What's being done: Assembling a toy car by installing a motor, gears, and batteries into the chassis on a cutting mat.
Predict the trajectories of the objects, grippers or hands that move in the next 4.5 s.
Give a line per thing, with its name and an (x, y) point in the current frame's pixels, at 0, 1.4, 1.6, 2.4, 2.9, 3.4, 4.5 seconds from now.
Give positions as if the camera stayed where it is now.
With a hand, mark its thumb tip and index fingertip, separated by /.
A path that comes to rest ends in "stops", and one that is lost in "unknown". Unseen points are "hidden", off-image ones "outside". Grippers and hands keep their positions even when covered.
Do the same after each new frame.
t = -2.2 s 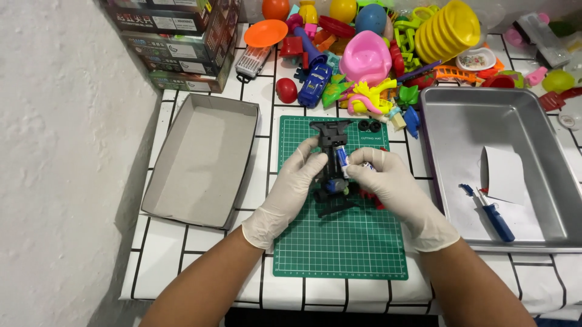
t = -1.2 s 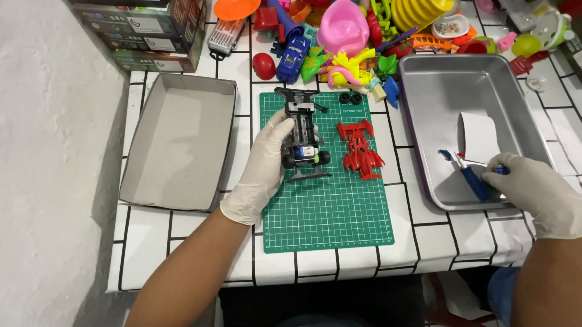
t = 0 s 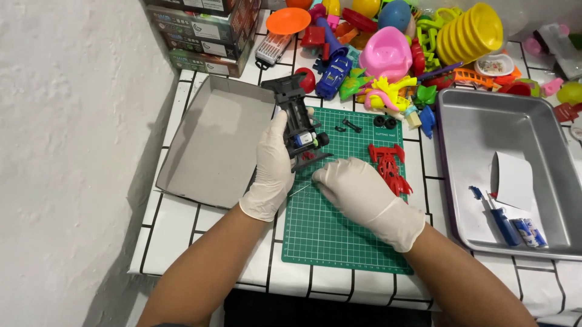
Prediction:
black toy car chassis: (296, 123) (339, 160) (342, 170) (348, 181) (348, 183) (345, 187) (345, 187)
thin metal axle: (301, 189) (397, 113) (401, 112) (405, 115) (430, 113) (432, 122) (355, 153)
small black wheel: (379, 121) (379, 121) (379, 121) (379, 121) (379, 121) (379, 121) (342, 149)
left hand: (288, 111)/(307, 108) (334, 148)/(334, 147) (337, 157)/(332, 154) (339, 169)/(335, 150) (341, 169)/(336, 154) (381, 133)/(376, 120) (354, 156)/(353, 135)
right hand: (320, 185)/(324, 185) (416, 129)/(406, 116) (414, 132)/(408, 118) (414, 133)/(409, 123) (442, 131)/(439, 119) (442, 135)/(439, 129) (368, 159)/(359, 148)

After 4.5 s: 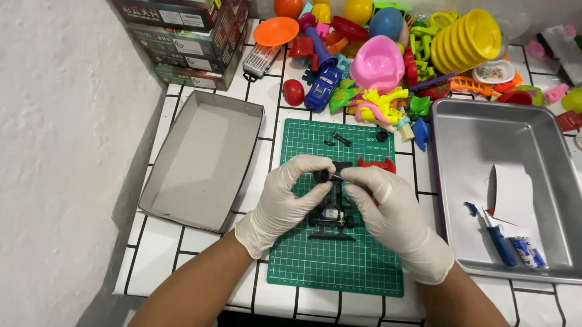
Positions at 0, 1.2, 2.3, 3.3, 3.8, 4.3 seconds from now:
thin metal axle: (337, 177) (336, 183) (339, 188) (335, 161) (333, 147) hidden
small black wheel: (322, 176) (325, 179) (330, 185) (306, 154) (332, 170) (375, 151)
left hand: (335, 182)/(333, 161) (328, 189)/(336, 163) (335, 191)/(343, 175) (315, 156)/(311, 141) (340, 177)/(338, 161) (330, 195)/(312, 200)
right hand: (351, 184)/(341, 172) (353, 189)/(346, 182) (350, 192)/(336, 188) (378, 145)/(373, 129) (328, 175)/(331, 160) (364, 156)/(374, 139)

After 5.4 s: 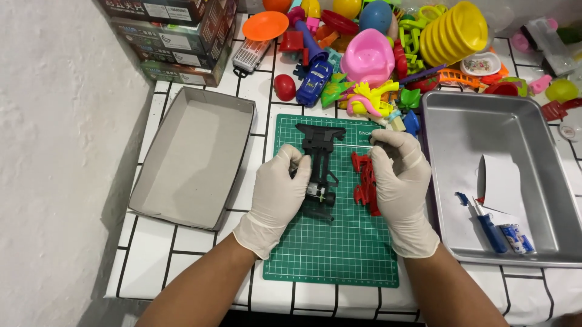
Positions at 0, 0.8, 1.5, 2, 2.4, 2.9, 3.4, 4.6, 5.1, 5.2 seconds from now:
black toy car chassis: (319, 171) (322, 167) (329, 171) (347, 170) (451, 138) (405, 152) (346, 173) (345, 172) stops
thin metal axle: (356, 146) (345, 148) hidden hidden hidden hidden (328, 152) (328, 154) stops
small black wheel: (376, 143) (359, 147) (353, 148) (365, 139) (492, 122) (440, 126) (371, 145) stops
small black wheel: hidden hidden hidden hidden (376, 140) (362, 134) (314, 154) stops
left hand: (306, 158)/(301, 171) (312, 157)/(306, 163) (326, 164)/(322, 161) (352, 177)/(341, 168) (377, 143)/(375, 135) (370, 139)/(366, 117) (316, 153)/(315, 151) (320, 160)/(313, 158) (323, 163)/(316, 159) (325, 165)/(318, 160)
right hand: (374, 147)/(374, 134) (354, 150)/(358, 137) (352, 151)/(354, 142) (351, 152)/(364, 136) (467, 122)/(488, 123) (418, 131)/(439, 125) (353, 155)/(371, 144) stops

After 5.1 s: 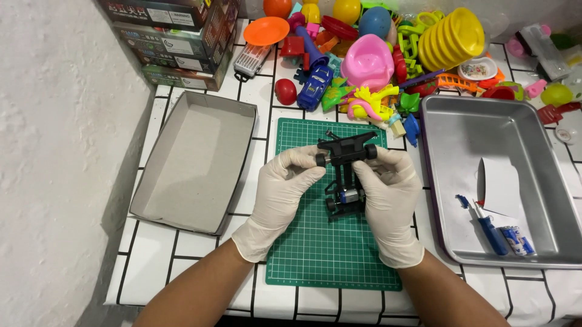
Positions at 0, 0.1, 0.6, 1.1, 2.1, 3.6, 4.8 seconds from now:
left hand: (326, 168)/(319, 164) (328, 169)/(321, 165) (322, 165)/(318, 161) (327, 169)/(322, 165) (338, 170)/(329, 148) (328, 167)/(323, 156) (333, 176)/(335, 171)
right hand: (354, 162)/(372, 152) (353, 162)/(370, 151) (354, 163)/(374, 156) (352, 159)/(369, 152) (346, 162)/(377, 137) (347, 168)/(365, 158) (351, 159)/(366, 143)

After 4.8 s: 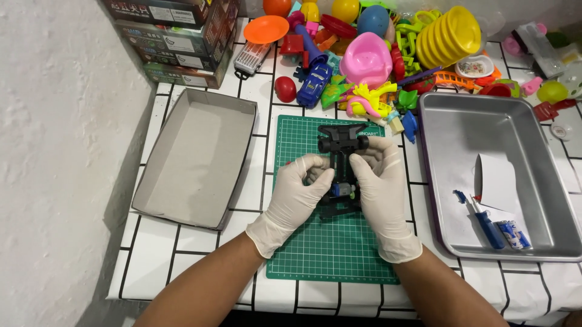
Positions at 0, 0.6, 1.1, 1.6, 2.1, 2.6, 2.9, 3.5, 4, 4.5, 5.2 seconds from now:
black toy car chassis: (341, 171) (336, 180) (336, 181) (331, 174) (330, 173) (334, 182) (336, 186) (337, 186) (310, 156) stops
small black wheel: (362, 143) hidden hidden (352, 147) (351, 146) hidden hidden hidden (326, 131) stops
small black wheel: (324, 145) (328, 152) (329, 153) (312, 146) (311, 145) (322, 153) (325, 157) (325, 158) (289, 131) stops
red toy car body shell: hidden (366, 177) (366, 177) (366, 177) (366, 177) (366, 177) (366, 177) (366, 177) (366, 177) (374, 192) (371, 184)
left hand: (332, 171)/(334, 166) (331, 176)/(330, 174) (332, 177)/(331, 175) (325, 168)/(329, 163) (323, 167)/(327, 161) (334, 176)/(335, 172) (334, 180)/(335, 177) (334, 180)/(334, 177) (301, 149)/(303, 147) (298, 150)/(300, 152) (300, 140)/(304, 149)
right hand: (350, 155)/(365, 139) (343, 172)/(344, 134) (349, 166)/(347, 136) (364, 156)/(364, 130) (366, 162)/(364, 129) (344, 174)/(341, 134) (347, 172)/(344, 135) (348, 173)/(343, 137) (390, 137)/(381, 150) (372, 177)/(376, 167) (353, 213)/(360, 169)

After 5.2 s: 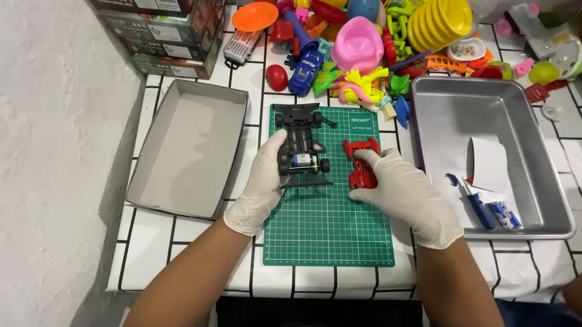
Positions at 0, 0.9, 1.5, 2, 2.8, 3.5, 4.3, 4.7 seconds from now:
black toy car chassis: (301, 145) (304, 152) (302, 160) (305, 161) (304, 161) (305, 161) (305, 170) (304, 172)
small black wheel: (279, 120) (283, 128) (288, 138) (291, 141) (289, 141) (290, 139) (280, 129) (281, 131)
red toy car body shell: (363, 166) (333, 139) (313, 135) (316, 139) (313, 136) (313, 131) (294, 136) (292, 140)
left hand: (293, 127)/(297, 136) (294, 135)/(314, 137) (301, 140)/(329, 140) (307, 137)/(333, 142) (302, 143)/(328, 142) (303, 140)/(332, 140) (297, 136)/(324, 133) (297, 138)/(323, 134)
right hand: (348, 198)/(355, 155) (331, 188)/(341, 129) (318, 201)/(324, 141) (315, 203)/(325, 143) (313, 198)/(327, 142) (312, 194)/(327, 139) (327, 178)/(313, 153) (323, 180)/(312, 155)

